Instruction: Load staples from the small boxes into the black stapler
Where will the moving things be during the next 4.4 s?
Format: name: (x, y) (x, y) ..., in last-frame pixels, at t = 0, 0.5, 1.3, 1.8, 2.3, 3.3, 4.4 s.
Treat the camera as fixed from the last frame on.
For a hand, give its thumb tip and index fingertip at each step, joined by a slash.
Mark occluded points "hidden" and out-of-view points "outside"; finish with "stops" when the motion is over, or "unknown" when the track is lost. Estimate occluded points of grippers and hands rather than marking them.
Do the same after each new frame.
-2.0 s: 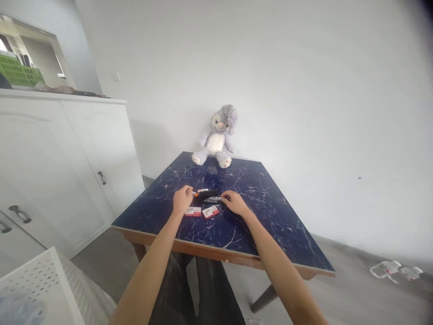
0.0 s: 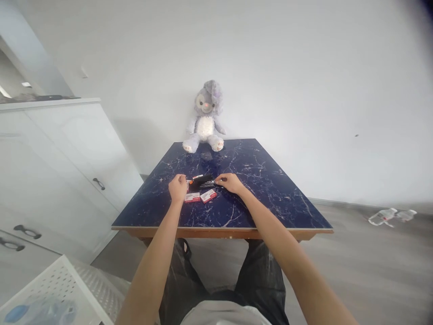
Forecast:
black stapler: (202, 181) (202, 183) (202, 182) (206, 180) (203, 182) (220, 181) (219, 181)
red and white staple box: (192, 197) (192, 197) (192, 197) (192, 197) (192, 197) (207, 198) (214, 192)
red and white staple box: (208, 195) (208, 195) (208, 195) (208, 195) (208, 195) (208, 195) (222, 203)
left hand: (182, 177)/(185, 177) (185, 178)/(188, 178) (185, 178)/(189, 178) (190, 181)/(192, 181) (193, 185)/(193, 180) (203, 201)/(207, 194) (190, 192)/(189, 178)
right hand: (217, 182)/(216, 182) (218, 179)/(215, 179) (217, 181)/(214, 180) (225, 175)/(223, 172) (216, 185)/(212, 175) (225, 175)/(227, 175) (218, 210)/(219, 204)

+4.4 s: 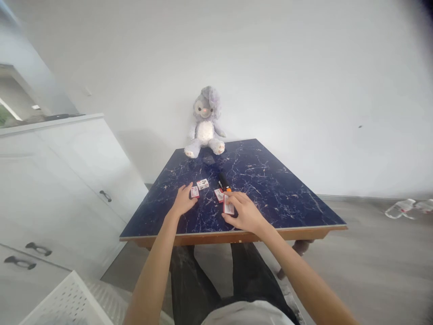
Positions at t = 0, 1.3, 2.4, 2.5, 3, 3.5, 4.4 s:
black stapler: (223, 183) (224, 182) (224, 182) (224, 184) (224, 183) (223, 182) (276, 168)
red and white staple box: (219, 195) (220, 195) (223, 199) (222, 200) (222, 200) (222, 200) (273, 180)
red and white staple box: (229, 206) (221, 191) (221, 195) (221, 196) (221, 196) (222, 196) (272, 177)
small white staple box: (194, 191) (214, 190) (219, 189) (219, 190) (219, 190) (219, 191) (272, 173)
small white staple box: (203, 184) (203, 184) (203, 184) (203, 184) (213, 179) (216, 183) (268, 168)
left hand: (195, 197)/(193, 183) (224, 199)/(217, 179) (223, 198)/(217, 178) (215, 190)/(211, 176) (209, 181)/(210, 180) (218, 194)/(206, 176) (280, 185)/(268, 167)
right hand: (225, 213)/(225, 207) (231, 173)/(229, 180) (230, 179)/(228, 184) (230, 179)/(228, 184) (227, 178)/(227, 185) (227, 179)/(227, 185) (280, 174)/(279, 172)

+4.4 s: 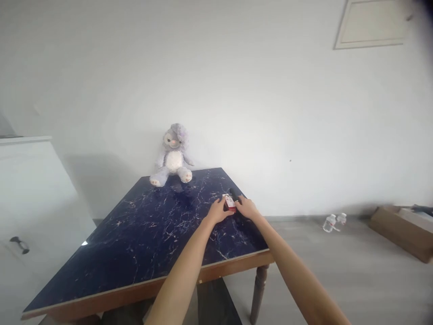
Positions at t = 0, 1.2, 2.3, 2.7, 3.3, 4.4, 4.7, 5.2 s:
black stapler: (234, 197) (238, 194) (238, 199) (238, 199) (235, 194) (156, 212) stops
red and white staple box: (231, 206) (232, 204) (232, 204) (232, 204) (232, 204) (138, 226) (135, 224) (135, 222)
small white staple box: (230, 202) (232, 201) (232, 201) (232, 201) (232, 201) (137, 219) (131, 223) (136, 221)
small white staple box: (227, 197) (229, 196) (229, 196) (229, 196) (229, 196) (149, 211) stops
left hand: (237, 213)/(229, 196) (214, 204)/(201, 191) (200, 212)/(200, 210) (177, 207)/(178, 206) (160, 213)/(162, 214) (134, 215)/(136, 215) (138, 219)/(140, 217) (144, 221)/(146, 217)
right hand: (237, 202)/(237, 200) (243, 196)/(245, 195) (214, 203)/(213, 195) (206, 208)/(204, 207) (243, 193)/(241, 189) (156, 213)/(163, 207) (161, 214)/(165, 199) (159, 218)/(162, 207)

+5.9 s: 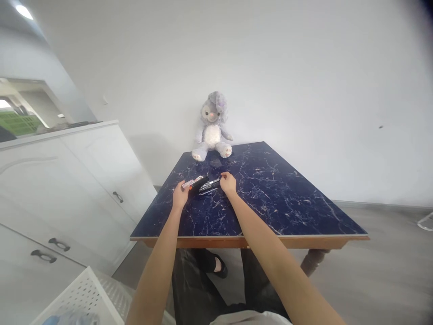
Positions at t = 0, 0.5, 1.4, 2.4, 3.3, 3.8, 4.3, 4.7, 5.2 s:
red and white staple box: (187, 186) (183, 186) (186, 188) (188, 188) (205, 206) (202, 201) (206, 188) stops
small white staple box: (186, 184) (182, 183) hidden (185, 180) (178, 191) stops
left hand: (187, 186)/(184, 181) (183, 187)/(179, 183) (182, 192)/(180, 189) (183, 184)/(179, 178) (202, 196)/(203, 190) (192, 187)/(194, 185) (199, 191)/(201, 185) (200, 192)/(201, 187) (200, 193)/(199, 189)
right hand: (223, 180)/(220, 175) (217, 185)/(212, 183) (224, 179)/(222, 178) (216, 184)/(214, 182) (206, 193)/(205, 190) (206, 200)/(202, 189) (208, 187)/(209, 177) (206, 192)/(206, 181) (211, 185)/(210, 180)

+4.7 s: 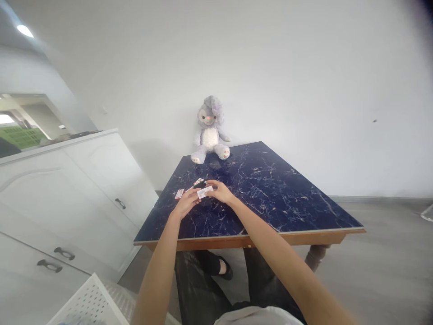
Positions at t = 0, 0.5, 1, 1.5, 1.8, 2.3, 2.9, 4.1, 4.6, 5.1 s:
red and white staple box: (205, 191) (203, 190) (203, 189) (200, 187) (199, 187) (202, 189) (206, 188) (187, 191) stops
left hand: (200, 194)/(201, 189) (200, 195)/(199, 192) (198, 192)/(197, 188) (192, 189)/(191, 187) (192, 188)/(191, 186) (195, 190)/(195, 188) (200, 194)/(200, 190) (187, 189)/(186, 189) (195, 195)/(193, 185) (196, 195)/(194, 187)
right hand: (206, 194)/(205, 183) (210, 187)/(210, 182) (212, 185)/(213, 178) (215, 179)/(214, 178) (210, 185)/(208, 183) (206, 188)/(210, 186) (212, 181)/(211, 183) (216, 187)/(223, 173) (216, 188)/(222, 173) (212, 194)/(213, 177)

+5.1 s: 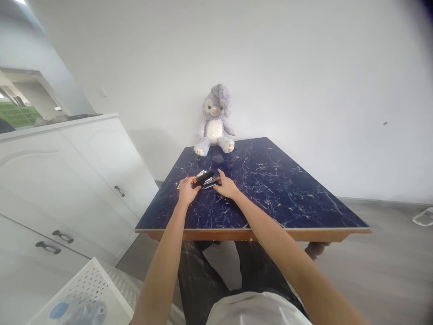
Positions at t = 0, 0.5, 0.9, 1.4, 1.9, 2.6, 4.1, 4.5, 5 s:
left hand: (200, 187)/(198, 179) (200, 187)/(198, 178) (203, 185)/(204, 179) (197, 184)/(192, 181) (199, 184)/(192, 178) (185, 186)/(185, 181) (188, 185)/(186, 177) (192, 186)/(195, 182) (201, 186)/(200, 179)
right hand: (215, 187)/(217, 169) (213, 188)/(214, 171) (217, 184)/(219, 170) (214, 187)/(217, 171) (213, 190)/(213, 174) (212, 191)/(212, 177) (213, 191)/(212, 180) (213, 191)/(212, 179) (218, 180)/(220, 170)

